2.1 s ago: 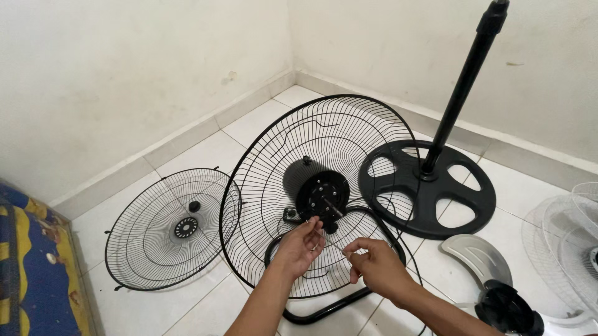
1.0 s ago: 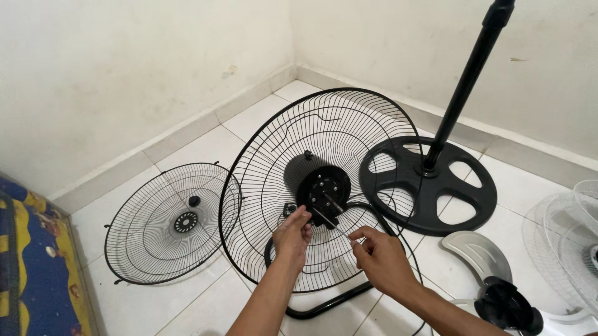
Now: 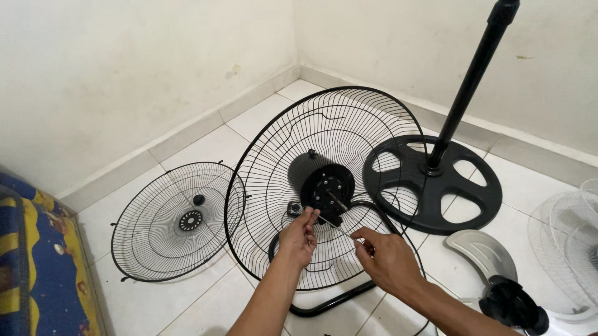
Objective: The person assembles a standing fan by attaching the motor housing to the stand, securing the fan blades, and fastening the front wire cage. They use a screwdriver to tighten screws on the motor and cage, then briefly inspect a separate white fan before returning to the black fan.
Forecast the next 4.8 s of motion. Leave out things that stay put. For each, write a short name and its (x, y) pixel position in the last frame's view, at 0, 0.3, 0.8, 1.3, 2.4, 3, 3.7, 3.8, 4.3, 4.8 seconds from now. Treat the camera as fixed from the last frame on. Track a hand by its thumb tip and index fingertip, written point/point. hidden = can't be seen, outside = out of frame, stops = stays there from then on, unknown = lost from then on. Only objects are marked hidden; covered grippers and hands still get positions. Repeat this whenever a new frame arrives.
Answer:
thin screwdriver: (348, 235) (348, 234) (348, 234) (352, 238) (440, 327) (433, 324) (433, 320) (434, 313) (416, 199) (356, 238)
small silver screw: hidden hidden hidden hidden hidden (408, 327) hidden hidden hidden (316, 213)
left hand: (308, 210)/(312, 210) (310, 209)/(313, 213) (312, 212)/(317, 210) (313, 218)/(318, 216) outside (405, 328)/(396, 313) (402, 322)/(399, 324) (392, 310)/(389, 311) (349, 231)/(351, 224) (308, 214)/(311, 210)
right hand: (359, 246)/(354, 235) (358, 245)/(354, 235) (358, 244)/(356, 235) (365, 250)/(363, 244) outside outside outside/(436, 335) (436, 329)/(438, 328) (425, 216)/(424, 221) (371, 251)/(367, 244)

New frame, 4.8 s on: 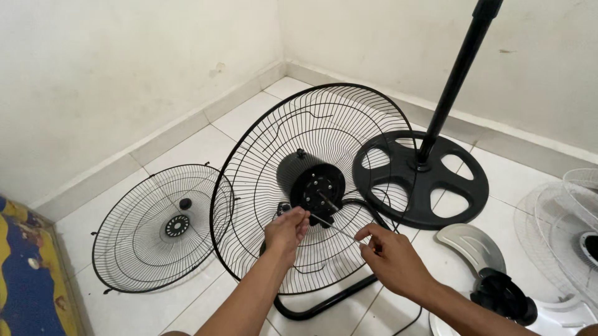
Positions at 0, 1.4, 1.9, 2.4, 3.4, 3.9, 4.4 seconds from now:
thin screwdriver: (349, 236) (341, 234) (341, 234) (338, 233) (332, 233) stops
left hand: (300, 214)/(303, 209) (304, 211)/(307, 208) (305, 209)/(311, 207) (304, 208)/(311, 207) (301, 207)/(308, 208) (305, 213)/(311, 218) (297, 203)/(288, 193)
right hand: (364, 248)/(359, 241) (355, 243)/(349, 237) (351, 242)/(347, 236) (346, 241)/(344, 237) (340, 240)/(335, 240) (339, 241)/(336, 242) (341, 241)/(337, 237)

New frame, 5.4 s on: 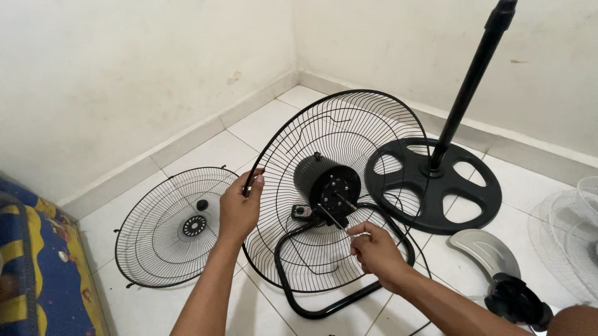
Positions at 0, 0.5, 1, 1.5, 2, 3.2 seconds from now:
right hand: (357, 243)/(348, 235) (357, 239)/(349, 226) (356, 234)/(344, 229) (355, 236)/(352, 233) (353, 234)/(354, 233) (357, 229)/(357, 225)

